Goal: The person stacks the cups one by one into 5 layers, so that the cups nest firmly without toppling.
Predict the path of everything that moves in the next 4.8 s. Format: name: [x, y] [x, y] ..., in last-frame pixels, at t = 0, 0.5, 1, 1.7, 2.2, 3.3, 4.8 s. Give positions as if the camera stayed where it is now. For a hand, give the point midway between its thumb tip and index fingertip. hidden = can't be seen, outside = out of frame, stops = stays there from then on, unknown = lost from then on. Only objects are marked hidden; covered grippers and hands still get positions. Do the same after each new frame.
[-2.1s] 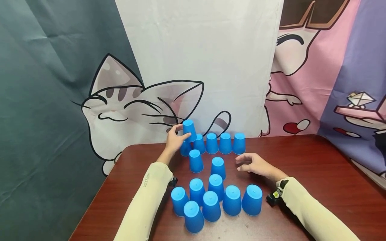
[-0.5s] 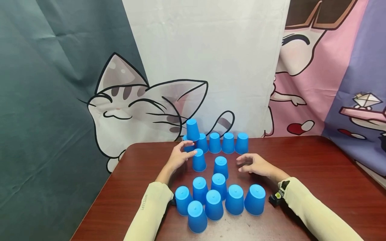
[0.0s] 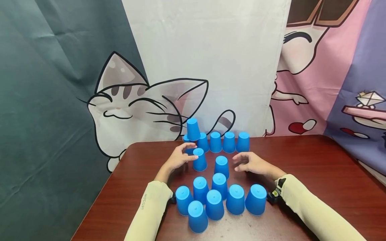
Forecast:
blue plastic cup: [222, 166] [222, 166] [220, 166] [219, 162] [217, 153] [213, 132] [206, 128]
right hand: [235, 164] [225, 165] [221, 168] [220, 163] [217, 151] [214, 130] [208, 125]

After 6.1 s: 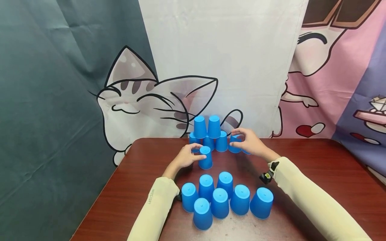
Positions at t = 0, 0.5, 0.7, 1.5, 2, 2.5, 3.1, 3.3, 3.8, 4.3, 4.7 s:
blue plastic cup: [226, 183] [226, 183] [226, 183] [226, 183] [226, 183] [226, 181] [229, 166] [230, 159] [233, 147] [233, 136] [233, 130]
right hand: [231, 138] [231, 151] [231, 153] [226, 175] [226, 180] [226, 178] [229, 160] [231, 153] [235, 140] [235, 128] [235, 123]

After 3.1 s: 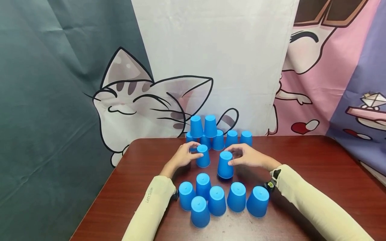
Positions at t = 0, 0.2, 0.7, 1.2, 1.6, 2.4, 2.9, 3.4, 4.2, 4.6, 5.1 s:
blue plastic cup: [226, 165] [226, 157] [229, 145] [229, 134] [228, 129] [231, 119] [231, 121] [230, 124] [224, 124] stops
right hand: [225, 159] [227, 152] [231, 138] [230, 127] [231, 122] [234, 113] [234, 115] [232, 118] [226, 118] [227, 119] [240, 125]

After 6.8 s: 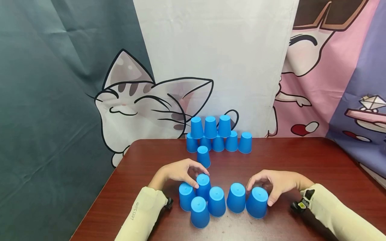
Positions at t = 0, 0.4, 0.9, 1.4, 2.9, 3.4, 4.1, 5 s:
blue plastic cup: [257, 202] [257, 202] [257, 193] [253, 171] [248, 143] [246, 139] [243, 128] [241, 126]
right hand: [258, 196] [258, 198] [258, 188] [255, 165] [251, 137] [248, 132] [245, 121] [244, 121]

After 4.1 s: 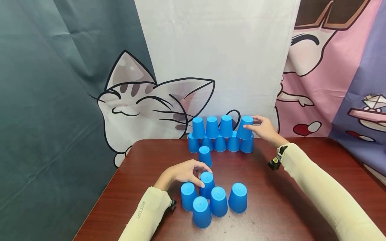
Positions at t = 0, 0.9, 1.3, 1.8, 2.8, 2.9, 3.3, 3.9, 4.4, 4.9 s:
blue plastic cup: [207, 183] [207, 183] [207, 183] [207, 183] [207, 183] [208, 184] [209, 182] [208, 170] [206, 151] [203, 131]
left hand: [209, 180] [209, 181] [209, 181] [208, 181] [209, 182] [209, 183] [210, 180] [208, 166] [206, 146] [202, 125]
right hand: [247, 121] [246, 121] [252, 127] [240, 146] [236, 158] [236, 158] [237, 164] [242, 182] [239, 193] [237, 195]

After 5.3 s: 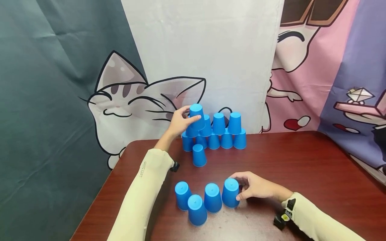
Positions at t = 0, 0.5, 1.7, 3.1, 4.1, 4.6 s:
blue plastic cup: [197, 117] [196, 111] stops
left hand: [197, 111] [196, 104] [194, 104] [191, 133] [198, 148] [199, 148]

